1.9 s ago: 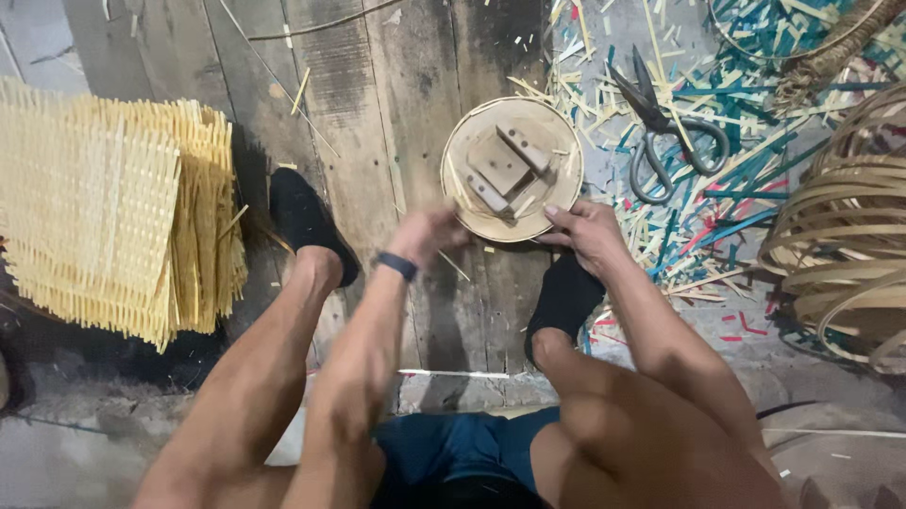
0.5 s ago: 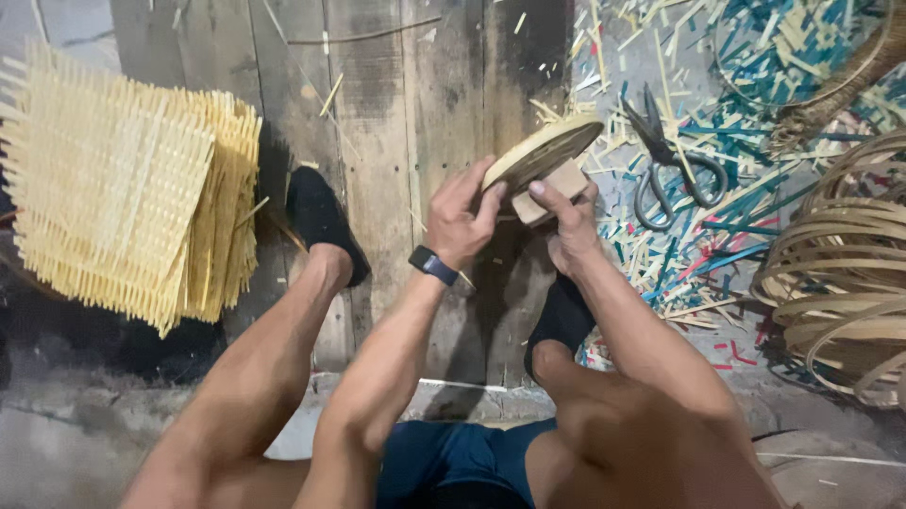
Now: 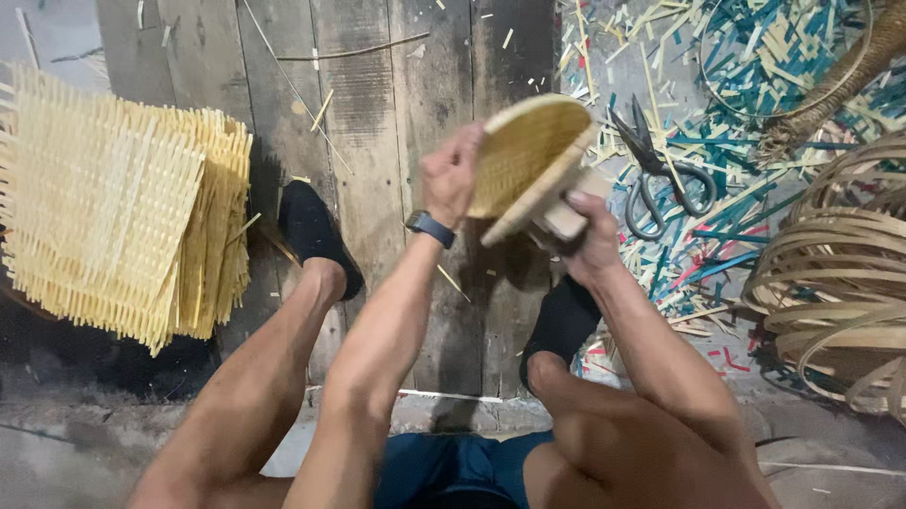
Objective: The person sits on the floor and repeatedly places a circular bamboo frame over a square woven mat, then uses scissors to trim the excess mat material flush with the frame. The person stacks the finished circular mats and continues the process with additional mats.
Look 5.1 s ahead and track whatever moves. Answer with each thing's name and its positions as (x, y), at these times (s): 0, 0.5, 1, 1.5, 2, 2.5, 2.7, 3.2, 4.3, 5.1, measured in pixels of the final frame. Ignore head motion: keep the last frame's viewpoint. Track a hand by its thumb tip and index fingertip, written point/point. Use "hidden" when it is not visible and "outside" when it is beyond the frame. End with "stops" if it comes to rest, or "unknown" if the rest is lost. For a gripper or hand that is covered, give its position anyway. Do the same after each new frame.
round wooden mold with block handle: (544, 191) (582, 211) (551, 270) (518, 226) (507, 220) (473, 180) (477, 182) (477, 182) hidden hidden
round woven bamboo tray: (521, 153) (439, 164) outside outside stops
woven bamboo mat: (93, 209) (93, 209) (93, 209) (93, 209) (93, 209) (80, 201) (89, 210) (59, 226) (485, 161) (490, 171)
thin bamboo hoop: (786, 45) (786, 45) (786, 45) (786, 45) (786, 45) (786, 45) (786, 45) hidden (848, 12) hidden
left hand: (471, 134)/(479, 126) (509, 167)/(480, 133) (360, 83)/(361, 53) (329, 94)/(311, 46) (170, 242)/(120, 232) (161, 244)/(112, 219) (173, 250)/(129, 234) (82, 191)/(76, 171) (409, 178)/(383, 157) (629, 220)/(639, 172)
right hand: (578, 199)/(554, 180) (618, 238)/(599, 203) (576, 302)/(572, 265) (545, 248)/(546, 223) (541, 243)/(536, 220) (507, 221)/(505, 211) (517, 248)/(514, 252) (584, 241)/(570, 243) (698, 112)/(707, 105) (680, 224)/(704, 193)

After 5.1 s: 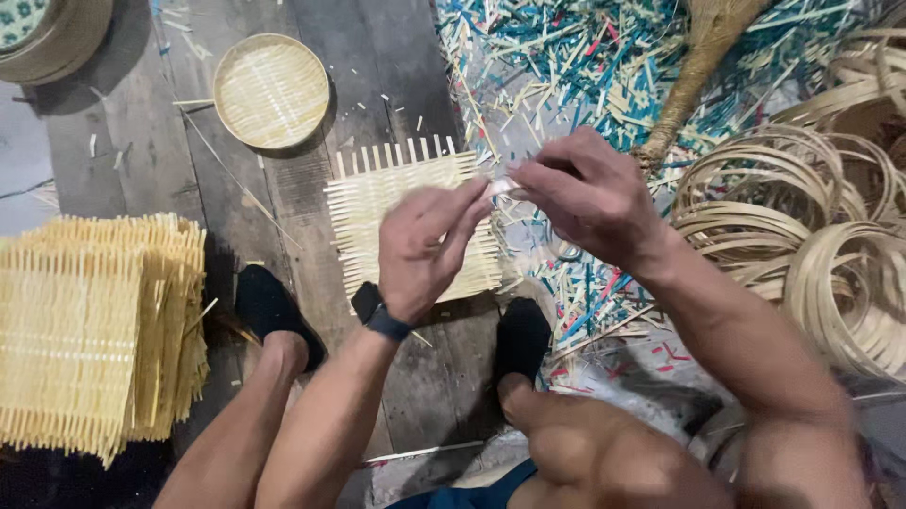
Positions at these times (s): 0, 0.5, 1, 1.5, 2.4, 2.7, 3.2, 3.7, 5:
thin bamboo hoop: (503, 205) (425, 474) (320, 275) (352, 293) (383, 238) (389, 242) (384, 247) (375, 249) (380, 198)
left hand: (492, 210)/(486, 176) (351, 210)/(386, 277) (274, 218)/(303, 228) (329, 198)/(330, 228) (357, 252)/(347, 247) (360, 255)/(349, 250) (359, 256)/(349, 253) (357, 246)/(345, 241) (397, 178)/(387, 198)
right hand: (516, 199)/(519, 173) (397, 310)/(398, 292) (512, 160)/(480, 179) (472, 166)/(479, 198) (465, 219)/(471, 209) (466, 218)/(472, 209) (465, 220)/(472, 211) (435, 256)/(449, 212) (417, 172)/(417, 170)

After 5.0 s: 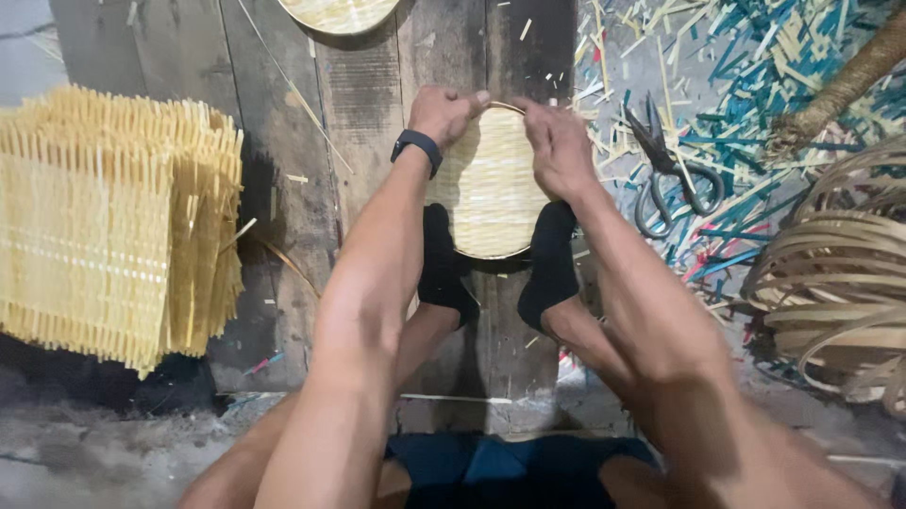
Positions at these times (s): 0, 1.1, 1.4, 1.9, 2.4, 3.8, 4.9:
round wooden mold with block handle: hidden hidden hidden hidden (501, 220) (529, 179) (547, 191)
woven bamboo mat: (494, 181) (479, 188) (482, 195) (557, 196) (510, 221) (531, 169) (552, 194)
thin bamboo hoop: (494, 180) (486, 184) (489, 188) (545, 176) (504, 216) (529, 176) (542, 190)
large metal scissors: (665, 167) (665, 167) (665, 167) (665, 167) (665, 167) (668, 163) (630, 178)
left hand: (486, 99)/(465, 121) (422, 160)/(419, 170) (419, 160)/(422, 168) (523, 213)/(531, 206) (419, 249)/(428, 231) (551, 206)/(483, 156) (563, 224)/(530, 152)
right hand: (524, 109)/(521, 101) (421, 128)/(462, 125) (433, 119)/(456, 114) (712, 209)/(723, 191) (507, 271)/(457, 195) (651, 169)/(685, 155) (624, 198)/(665, 187)

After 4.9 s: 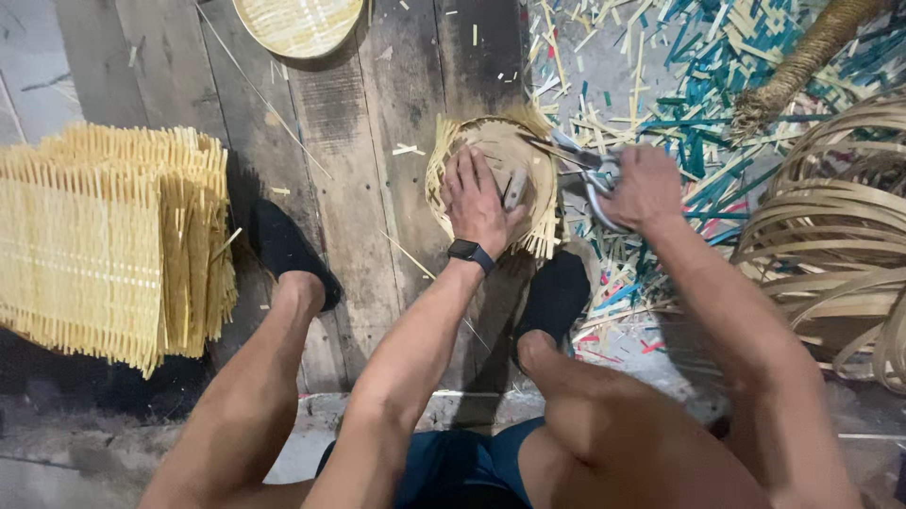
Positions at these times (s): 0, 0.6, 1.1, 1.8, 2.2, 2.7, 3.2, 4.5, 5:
round wooden mold with block handle: (500, 181) (498, 182) (488, 186) (481, 185) (476, 189) (478, 191) (475, 187) (471, 195) (466, 196)
woven bamboo mat: (495, 181) (490, 182) (483, 179) (477, 181) (472, 184) (477, 186) (475, 181) (471, 195) (466, 196)
thin bamboo hoop: (495, 181) (493, 182) (485, 184) (481, 185) (476, 189) (478, 191) (475, 187) (471, 195) (466, 196)
large metal scissors: (590, 163) (585, 160) (585, 163) (571, 166) (546, 164) (569, 163) (577, 160) (568, 167) (573, 168)
left hand: (523, 211)/(477, 146) (481, 199)/(499, 140) (511, 202)/(466, 143) (491, 204)/(491, 151) (511, 204)/(484, 163) (498, 233)/(503, 183) (502, 208)/(461, 156) (507, 224)/(468, 150) (499, 233)/(487, 162)
right hand: (584, 182)/(625, 167) (597, 178)/(627, 166) (595, 179)/(623, 162) (593, 175)/(609, 161) (561, 175)/(586, 155) (585, 170)/(603, 158) (588, 172)/(610, 157) (581, 181)/(590, 153) (582, 177)/(600, 165)

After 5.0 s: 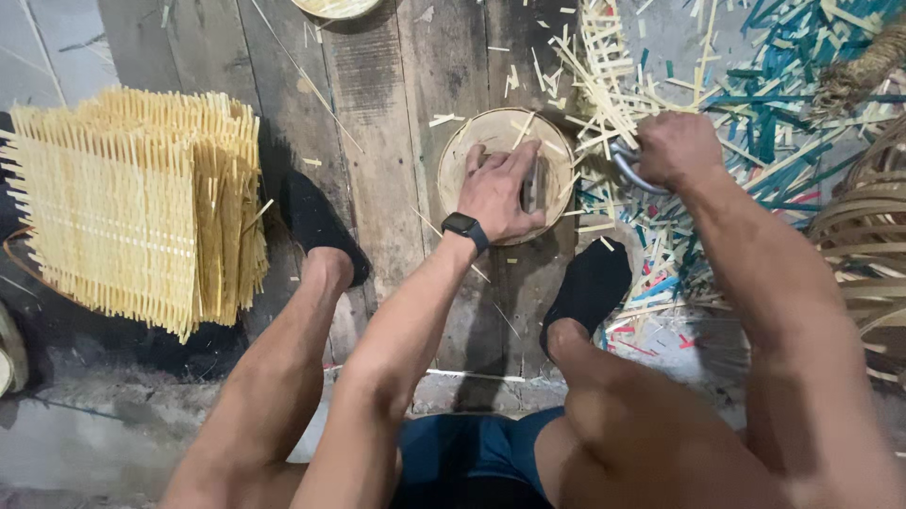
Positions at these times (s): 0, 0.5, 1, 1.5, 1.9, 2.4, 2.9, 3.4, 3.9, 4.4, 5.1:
round wooden mold with block handle: (505, 175) (513, 177) (526, 191) (522, 196) (527, 172) (517, 175) (526, 158) (623, 175) (609, 186) (604, 197) (454, 166)
woven bamboo mat: (505, 175) (509, 179) (520, 194) (523, 196) (529, 170) (520, 171) (533, 139) (475, 146) (485, 87) outside outside
thin bamboo hoop: (505, 175) (509, 179) (520, 194) (523, 196) (529, 170) (520, 171) (533, 142) (475, 146) (485, 87) outside outside
large metal scissors: (626, 148) (702, 110) stops
left hand: (538, 218)/(531, 139) (502, 124)/(494, 106) (528, 125)/(516, 118) (465, 187)/(458, 187) (474, 217)/(480, 214) (477, 214)/(482, 219) (504, 156)/(504, 136) (412, 106)/(414, 109) (485, 169)/(499, 142) (367, 19)/outside (425, 152)/(421, 130)
right hand: (633, 157)/(655, 145) (652, 158)/(678, 141) (574, 160)/(583, 165) (585, 206)/(584, 212) (584, 205)/(582, 215) (588, 193)/(597, 187) (532, 191)/(535, 164) (665, 205)/(650, 164) (656, 214)/(640, 177) (653, 225)/(639, 198) (541, 176)/(537, 172)

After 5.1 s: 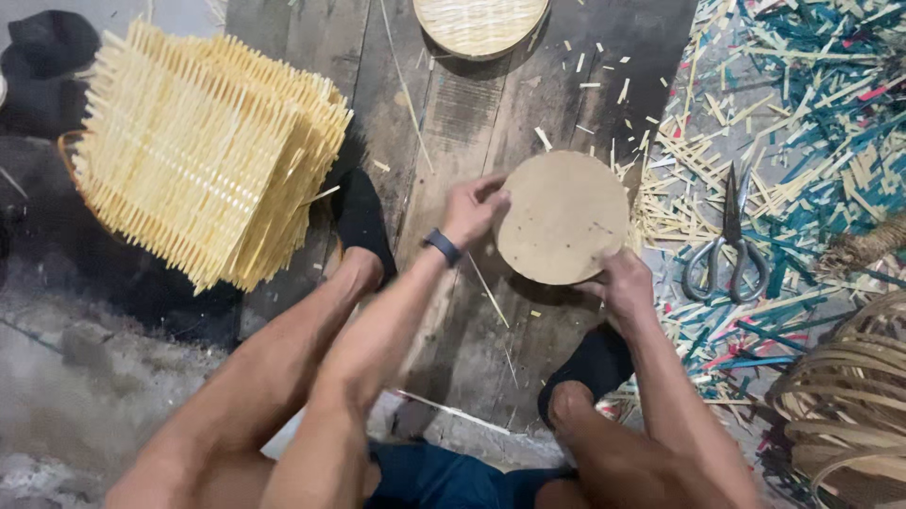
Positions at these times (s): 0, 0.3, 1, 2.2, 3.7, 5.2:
woven bamboo mat: (184, 156) (189, 142) (496, 133) (604, 217) stops
thin bamboo hoop: hidden hidden hidden hidden (875, 189) (709, 241)
left hand: (507, 194)/(506, 174) (291, 167)/(224, 124) (519, 232)/(526, 213) (473, 184)/(454, 167) (823, 184)/(843, 184) (600, 153)/(607, 190)
right hand: (607, 249)/(598, 243) (609, 268)/(598, 272) (690, 263)/(644, 256) outside (827, 279)/(881, 264) (875, 224)/(816, 244)

